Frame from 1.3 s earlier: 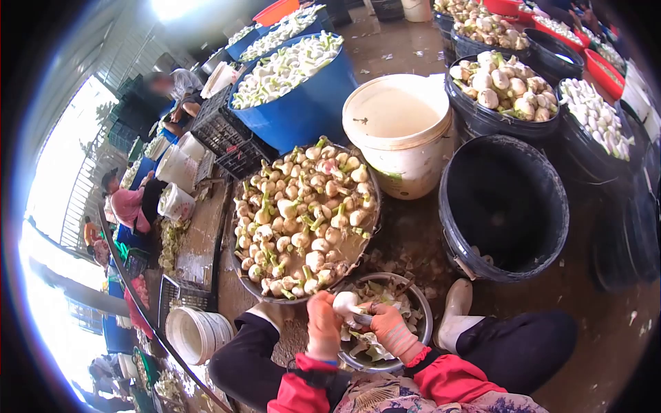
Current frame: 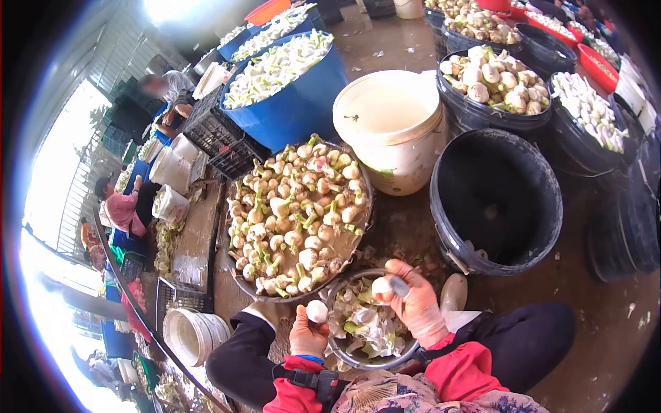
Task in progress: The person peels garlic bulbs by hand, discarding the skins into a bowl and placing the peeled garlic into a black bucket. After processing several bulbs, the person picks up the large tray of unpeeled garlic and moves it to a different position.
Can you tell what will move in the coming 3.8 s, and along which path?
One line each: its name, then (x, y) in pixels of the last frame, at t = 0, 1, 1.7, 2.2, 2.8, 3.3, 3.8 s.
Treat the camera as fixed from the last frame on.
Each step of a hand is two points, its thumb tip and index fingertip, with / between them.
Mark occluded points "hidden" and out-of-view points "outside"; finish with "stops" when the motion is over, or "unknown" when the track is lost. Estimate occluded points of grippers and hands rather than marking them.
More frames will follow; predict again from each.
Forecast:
garlic bulb with green stem: hidden (339, 244) (349, 314) (349, 312) (330, 313) (310, 325) (317, 287)
small paring knife: (399, 286) (371, 293) (365, 311) (366, 309) (353, 324) (360, 320) (352, 337)
left hand: (300, 306)/(310, 307) (328, 235)/(331, 234) (351, 316)/(345, 296) (359, 321)/(334, 296) (330, 307)/(327, 298) (286, 309)/(315, 304) (303, 281)/(317, 280)
right hand: (388, 284)/(382, 273) (368, 290)/(367, 281) (366, 307)/(356, 295) (368, 308)/(356, 292) (354, 321)/(345, 313) (363, 321)/(350, 309) (350, 339)/(347, 337)

